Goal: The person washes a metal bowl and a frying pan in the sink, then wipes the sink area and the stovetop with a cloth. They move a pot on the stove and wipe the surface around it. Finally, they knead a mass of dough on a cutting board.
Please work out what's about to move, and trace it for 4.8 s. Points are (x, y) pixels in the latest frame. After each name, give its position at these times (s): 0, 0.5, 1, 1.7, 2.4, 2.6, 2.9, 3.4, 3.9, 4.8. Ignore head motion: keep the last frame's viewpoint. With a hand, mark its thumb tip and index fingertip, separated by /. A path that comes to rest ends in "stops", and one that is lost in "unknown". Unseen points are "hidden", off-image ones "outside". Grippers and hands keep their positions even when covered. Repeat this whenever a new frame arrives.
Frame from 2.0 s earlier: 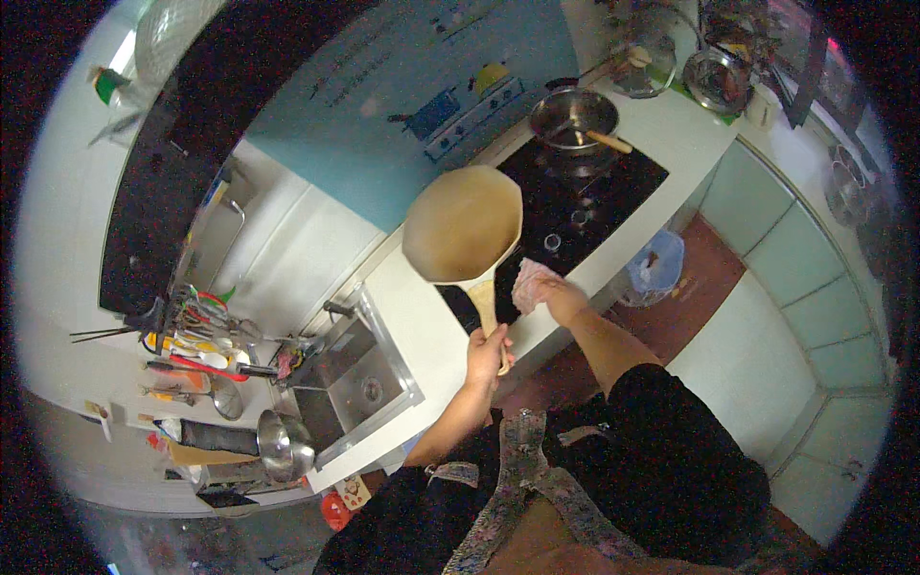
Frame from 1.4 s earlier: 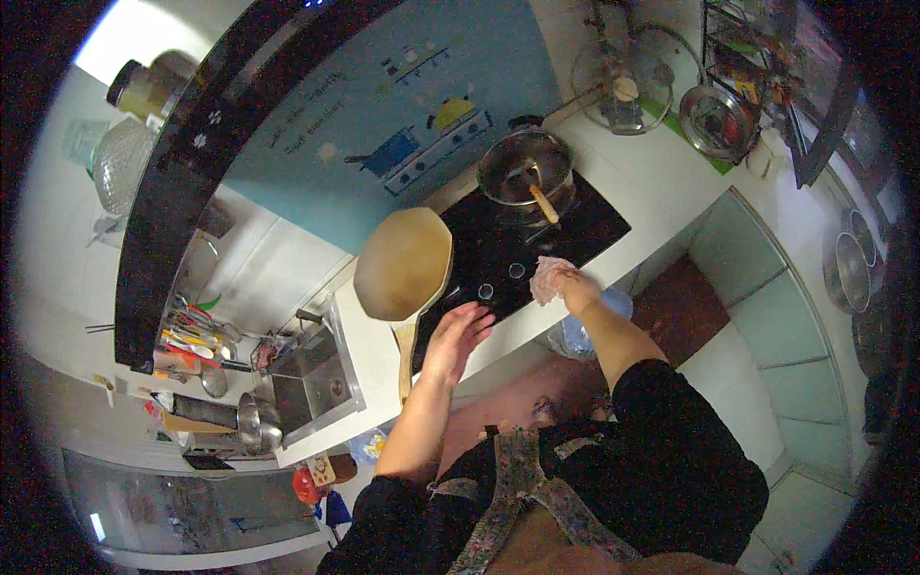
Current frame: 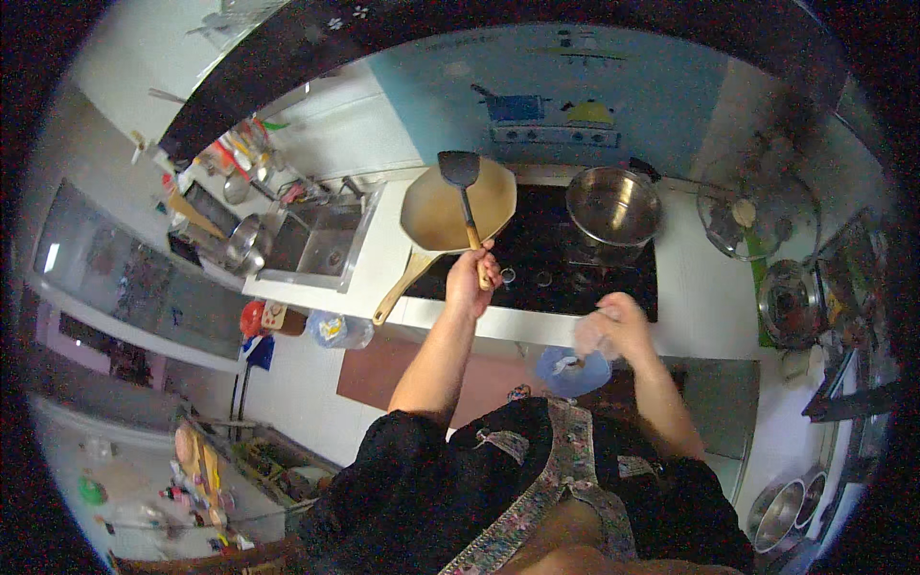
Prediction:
spatula with wooden handle: (467, 213) (458, 230) stops
stainless steel pot: (612, 210) (612, 210) (612, 210) (619, 223) (600, 300) (563, 321) (442, 387) (278, 354) (224, 242) (251, 228)
steel-rimmed pot lid with black knob: (791, 303) (791, 303) (791, 303) (791, 303) (769, 284) (744, 293) (670, 323) (555, 278) (456, 266) (390, 252)
pink cloth: (595, 335) (674, 356) (669, 339) (757, 326) (748, 306) (732, 330) (669, 358) (588, 313) (495, 314) (429, 292)
left hand: (482, 249)/(492, 243) (442, 233)/(464, 238) (556, 254)/(559, 260) (573, 279)/(576, 268) (555, 370)/(553, 351) (521, 389)/(520, 373) (425, 447)/(417, 444) (306, 398)/(300, 399) (248, 276)/(247, 277) (258, 270)/(252, 267)
right hand: (592, 320)/(602, 305) (697, 337)/(691, 337) (695, 324)/(684, 325) (773, 309)/(757, 304) (767, 289)/(757, 289) (751, 299)/(746, 299) (687, 321)/(684, 322) (593, 262)/(592, 266) (503, 269)/(505, 271) (427, 255)/(443, 247)

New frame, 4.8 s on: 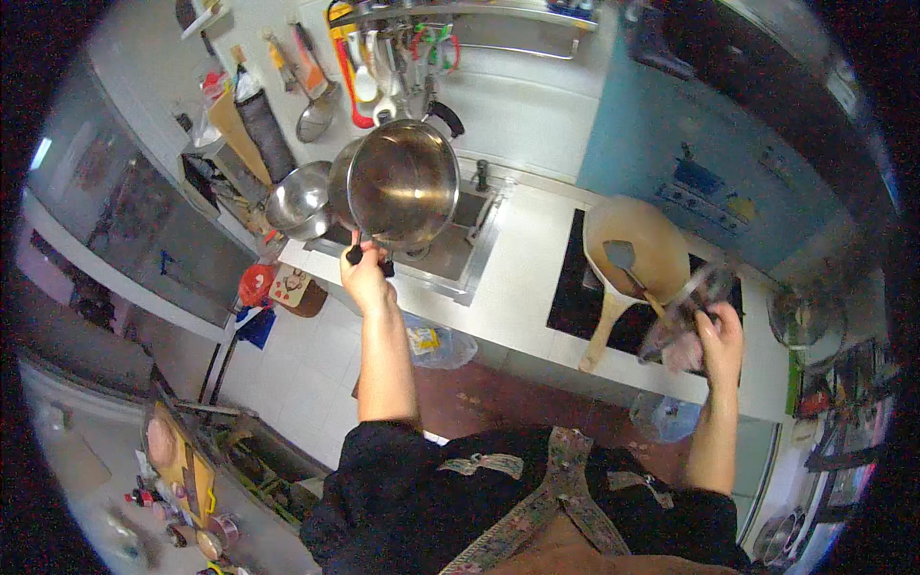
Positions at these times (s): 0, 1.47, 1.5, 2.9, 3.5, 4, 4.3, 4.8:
stainless steel pot: (397, 184) (765, 411) (766, 408) (785, 370) stops
steel-rimmed pot lid with black knob: (690, 310) (788, 400) (788, 397) (800, 358) stops
pink cloth: (683, 351) hidden hidden (754, 373) (688, 346) (725, 348) (716, 349) (733, 328)
left hand: (374, 248)/(364, 240) (740, 401)/(742, 399) (743, 398)/(745, 396) (694, 397)/(689, 394) (601, 467)/(601, 463) (634, 350)/(630, 350) stops
right hand: (698, 318)/(706, 312) (785, 399)/(792, 401) (786, 395)/(793, 397) (764, 361)/(765, 349) (670, 360)/(680, 337) (709, 363)/(722, 345) (703, 372)/(714, 351) (718, 349)/(733, 325)

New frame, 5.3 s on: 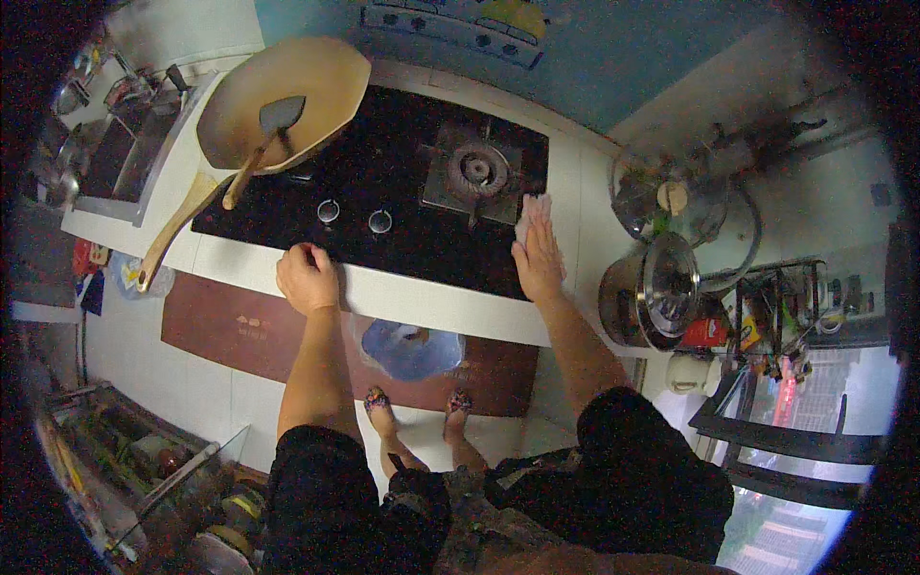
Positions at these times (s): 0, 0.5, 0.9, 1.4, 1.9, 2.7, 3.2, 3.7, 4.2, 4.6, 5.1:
pink cloth: (535, 217) (578, 190) (537, 145) (437, 112) (388, 161) (369, 170) (362, 204) (418, 255) (402, 171) (434, 235) (539, 225)
left hand: (316, 246)/(306, 248) (332, 244)/(327, 247) (322, 250)/(317, 254) stops
right hand: (512, 246)/(534, 213) (571, 175)/(573, 173) (525, 133)/(532, 143) (427, 106)/(434, 113) (383, 180)/(382, 175) (383, 186)/(368, 172) (365, 239)/(359, 216) (438, 264)/(429, 249) (408, 189)/(397, 166) (450, 266)/(441, 245) (525, 237)/(532, 212)

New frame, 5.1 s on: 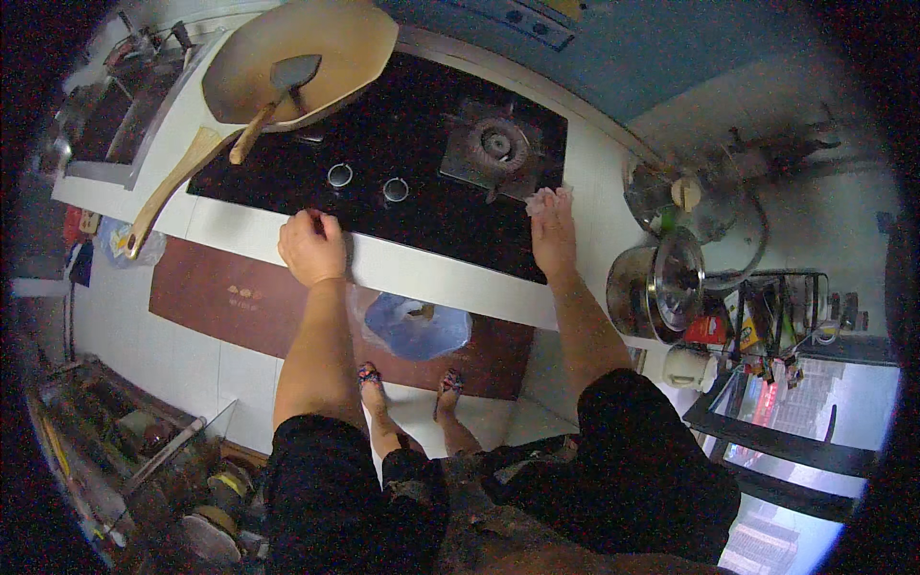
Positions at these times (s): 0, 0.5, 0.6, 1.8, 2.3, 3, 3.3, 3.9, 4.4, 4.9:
pink cloth: (549, 204) (563, 227) (574, 185) (598, 168) outside outside (474, 33) outside outside (598, 91)
right hand: (534, 216)/(543, 190) (548, 243)/(550, 217) (560, 192)/(565, 172) (613, 159)/(602, 158) outside outside (488, 16)/(455, 23) outside outside (596, 74)/(588, 64)

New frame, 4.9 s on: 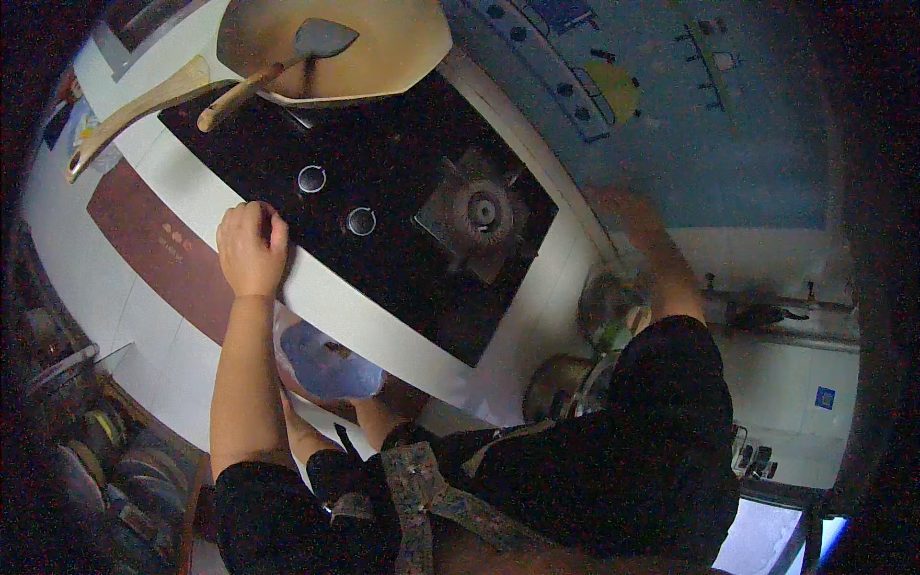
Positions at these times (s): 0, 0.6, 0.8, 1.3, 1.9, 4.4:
pink cloth: (608, 201) (594, 238) (562, 215) (391, 331) (437, 342) (223, 199)
left hand: (277, 217)/(268, 217) (279, 214)/(272, 217) (274, 214)/(267, 216) (316, 307)/(344, 302) (393, 381)/(389, 345) unknown
right hand: (614, 186)/(611, 172) (590, 228)/(591, 229) (577, 206)/(565, 202) (445, 308)/(394, 286) (465, 336)/(495, 311) (220, 236)/(207, 197)

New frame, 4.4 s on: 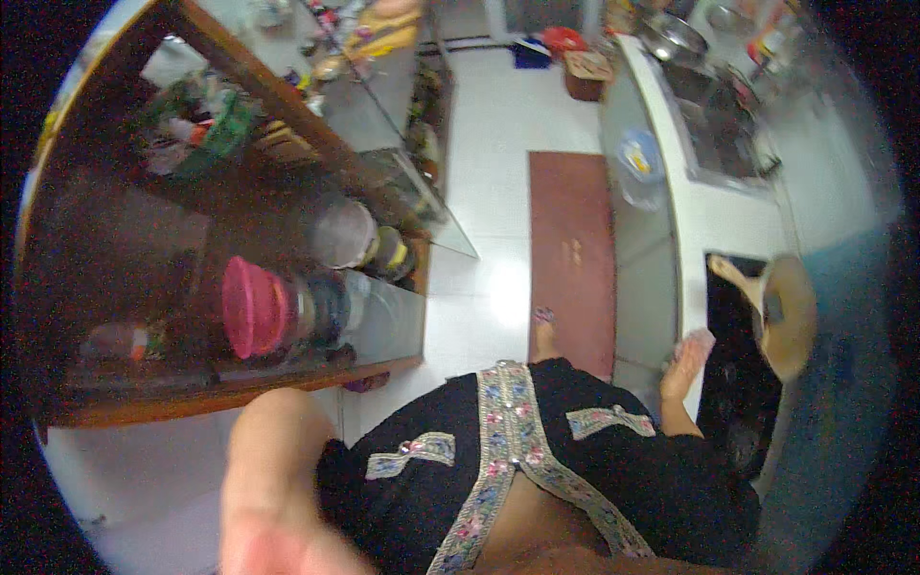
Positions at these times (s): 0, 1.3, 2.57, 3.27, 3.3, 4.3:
pink cloth: (696, 346) (667, 428) (571, 350) (332, 85) (330, 95) (297, 125)
glass cabinet door: (388, 158) (241, 174) (163, 232) (101, 112) stops
left hand: outside (174, 211)/(171, 187) (129, 267)/(121, 247) (252, 260)/(249, 239) (256, 258)/(252, 238) (298, 235)/(293, 218)
right hand: (677, 354)/(692, 336) (674, 407)/(678, 407) (596, 336)/(581, 319) (356, 113)/(344, 105) (353, 120)/(339, 111) (314, 140)/(292, 140)

